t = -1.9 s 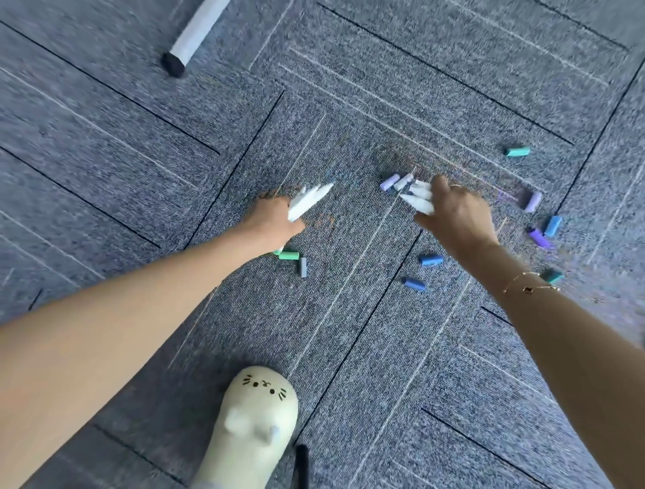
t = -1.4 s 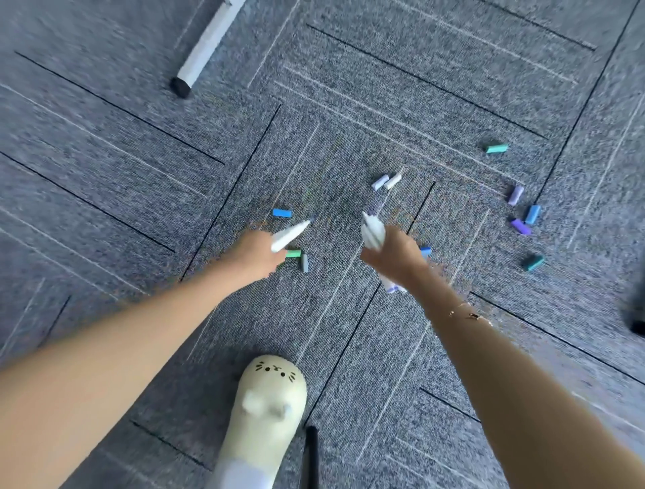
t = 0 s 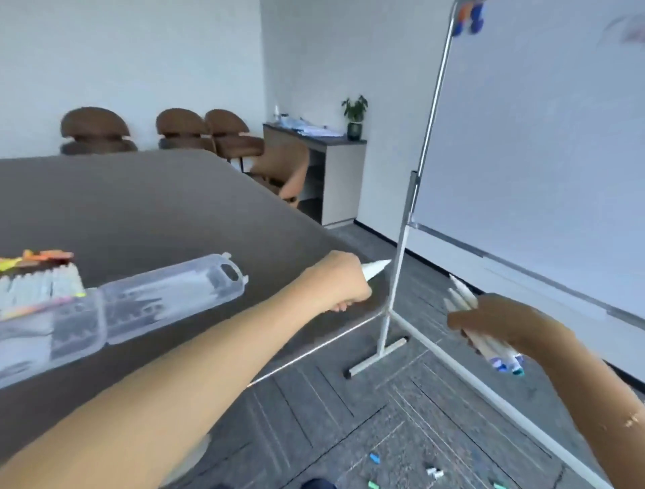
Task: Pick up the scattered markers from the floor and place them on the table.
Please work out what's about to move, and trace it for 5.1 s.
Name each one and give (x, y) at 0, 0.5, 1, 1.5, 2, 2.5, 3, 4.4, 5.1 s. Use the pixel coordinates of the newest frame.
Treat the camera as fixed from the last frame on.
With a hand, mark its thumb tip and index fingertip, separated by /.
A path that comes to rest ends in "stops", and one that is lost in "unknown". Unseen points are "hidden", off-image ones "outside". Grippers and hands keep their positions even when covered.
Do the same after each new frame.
bunch of white markers with green and blue ends: (365, 273) (88, 239) (138, 233) (131, 241) (145, 241) (145, 239) (137, 236) (140, 232) (177, 236)
bunch of white markers with purple and blue ends: (484, 328) (211, 257) (188, 229) (184, 236) (181, 233) (184, 236) (179, 237) (178, 234) (199, 233)
left hand: (355, 288)/(350, 292) (113, 263)/(108, 274) (154, 244)/(154, 249) (153, 244)/(145, 248) (144, 247)/(137, 255) (155, 251)/(162, 234) (154, 252)/(170, 240) (162, 256)/(176, 244) (345, 199)/(358, 200)
right hand: (448, 325)/(465, 336) (209, 269)/(227, 273) (184, 236)/(195, 229) (173, 237)/(186, 235) (188, 232)/(202, 228) (192, 237)/(193, 229) (200, 242)/(190, 238) (192, 250)/(187, 248) (384, 236)/(379, 224)

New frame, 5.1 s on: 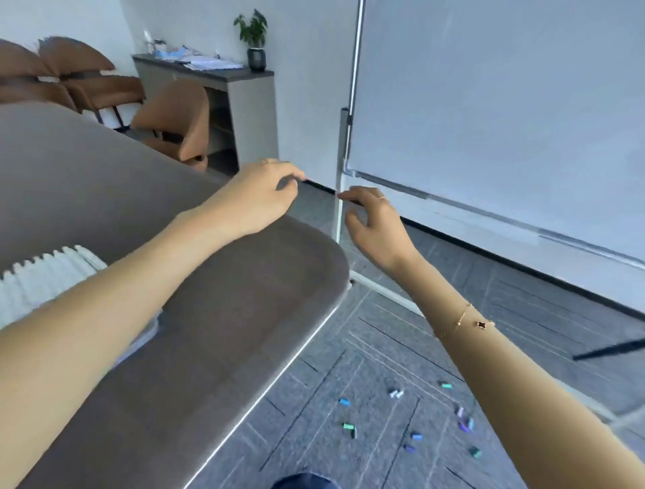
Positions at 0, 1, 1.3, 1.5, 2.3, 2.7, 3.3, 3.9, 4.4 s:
left hand: (293, 173)/(309, 170) (395, 360)/(395, 349) (379, 379)/(378, 373) (368, 395)/(367, 389) (365, 408)/(363, 402) (354, 407)/(358, 388) (352, 414)/(360, 396) (351, 418)/(349, 407) (362, 427)/(352, 418)
right hand: (349, 213)/(339, 197) (445, 396)/(438, 393) (429, 409)/(425, 408) (422, 417)/(418, 415) (449, 410)/(444, 389) (455, 409)/(444, 384) (452, 412)/(451, 410) (419, 394)/(418, 392) (400, 412)/(399, 395)

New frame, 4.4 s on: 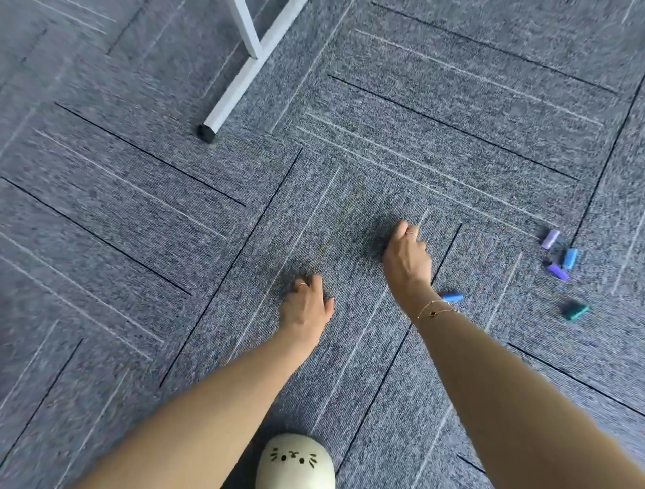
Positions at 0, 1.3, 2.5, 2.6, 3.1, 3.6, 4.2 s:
left hand: (329, 292)/(312, 277) (345, 308)/(346, 310) (388, 286)/(379, 299) (388, 289)/(380, 299) (385, 291)/(378, 305) (366, 289)/(362, 291) (354, 292)/(355, 302)
right hand: (406, 252)/(406, 221) (455, 303)/(458, 304) (429, 303)/(427, 295) (450, 297)/(442, 289) (612, 306)/(603, 309) (545, 322)/(557, 302) (602, 269)/(604, 257)

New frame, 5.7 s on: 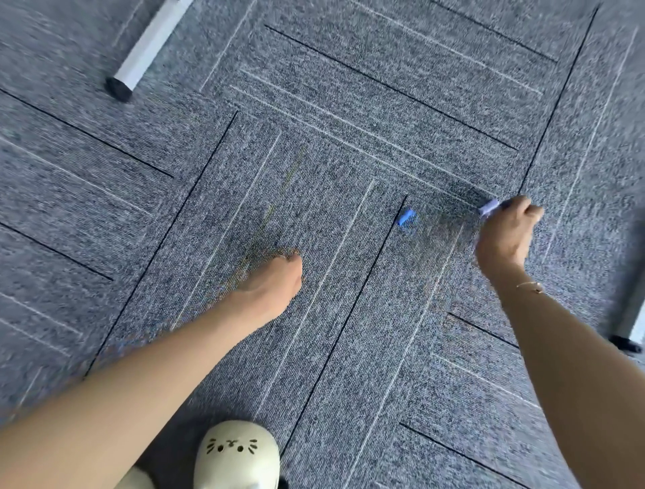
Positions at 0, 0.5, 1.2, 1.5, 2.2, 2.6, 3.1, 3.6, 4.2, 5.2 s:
sky blue cap: (406, 217) (406, 217) (333, 244) hidden hidden hidden hidden hidden hidden hidden
lilac cap: (490, 207) (428, 220) (339, 239) hidden hidden hidden hidden hidden hidden hidden
left hand: (297, 263)/(290, 271) (283, 267)/(280, 275) (330, 248)/(309, 232) (354, 241)/(328, 212) (279, 265)/(291, 243) (214, 289)/(206, 282) outside unknown
right hand: (502, 220)/(514, 207) (448, 225)/(452, 204) (347, 224)/(344, 213) (380, 227)/(376, 215) (365, 256)/(359, 244) (335, 303)/(318, 285) (442, 301)/(356, 258) unknown

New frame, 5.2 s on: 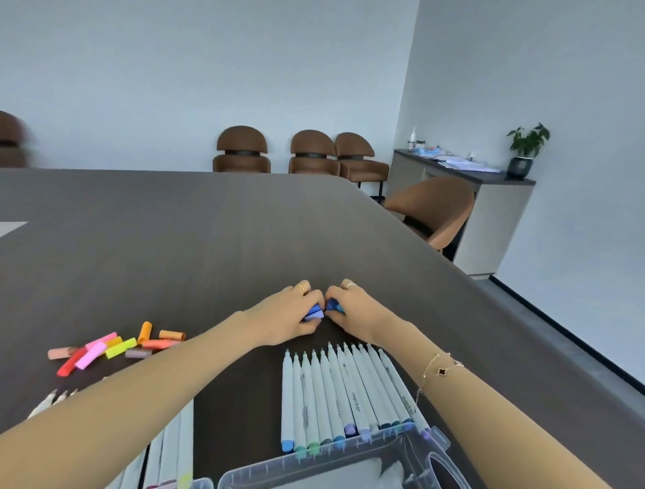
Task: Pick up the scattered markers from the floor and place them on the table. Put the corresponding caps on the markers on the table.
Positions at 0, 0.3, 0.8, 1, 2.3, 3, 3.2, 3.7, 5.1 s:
white marker with light pink end: (42, 405) (42, 405) (42, 405) (42, 405) (42, 405) (18, 464) (17, 459) (18, 451) (17, 450)
coral pink cap: (102, 340) (102, 340) (102, 340) (102, 340) (102, 340) (102, 340) (102, 340) (102, 340) (90, 334)
left hand: (321, 316)/(320, 307) (323, 321)/(330, 313) (320, 329)/(338, 317) (319, 329)/(337, 312) outside (18, 445)/outside (12, 444)/outside (0, 437)/outside (6, 434)/outside
right hand: (328, 307)/(327, 301) (324, 314)/(321, 307) (331, 332)/(316, 301) (347, 324)/(324, 291) (157, 354)/(149, 351) (177, 341)/(178, 333) (171, 339)/(177, 330) (170, 337)/(173, 332) (91, 334)/(102, 329)

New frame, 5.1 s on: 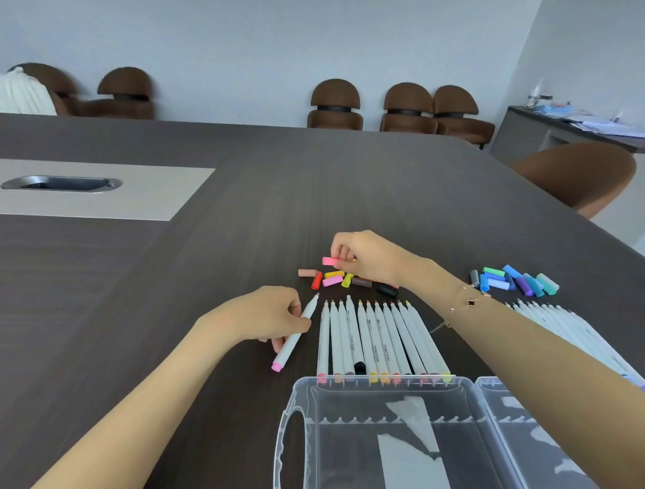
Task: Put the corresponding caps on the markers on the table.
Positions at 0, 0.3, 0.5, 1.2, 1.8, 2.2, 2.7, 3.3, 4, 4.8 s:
white marker with light pink end: (295, 333) (299, 330) (302, 330) (302, 331) (298, 329) (305, 325) (307, 324) (299, 320) (310, 299) (294, 343)
white marker with coral pink end: (324, 341) (324, 341) (324, 341) (324, 341) (324, 341) (324, 341) (324, 341) (324, 341) (319, 342) (316, 320)
coral pink cap: (330, 261) (350, 277) (344, 283) (347, 256) (347, 267) hidden hidden hidden (338, 265) (346, 274)
light pink cap: (332, 281) (332, 281) (332, 281) (332, 281) (330, 285) (339, 274) (326, 289) (307, 286) (313, 295) hidden
left hand: (312, 319)/(301, 322) (314, 316)/(303, 320) (318, 315)/(307, 319) (318, 316)/(308, 319) (314, 314)/(303, 318) (321, 310)/(309, 318) (322, 305)/(310, 318) (312, 305)/(296, 320) (328, 319)/(306, 333) (330, 303)/(319, 319)
right hand: (332, 261)/(335, 259) (352, 274)/(335, 278) (343, 283)/(329, 282) (350, 253)/(345, 252) (328, 284)/(327, 282) (338, 262)/(332, 260) (326, 273)/(324, 277) (315, 261)/(318, 267) (340, 260)/(344, 267) (348, 263)/(335, 270)

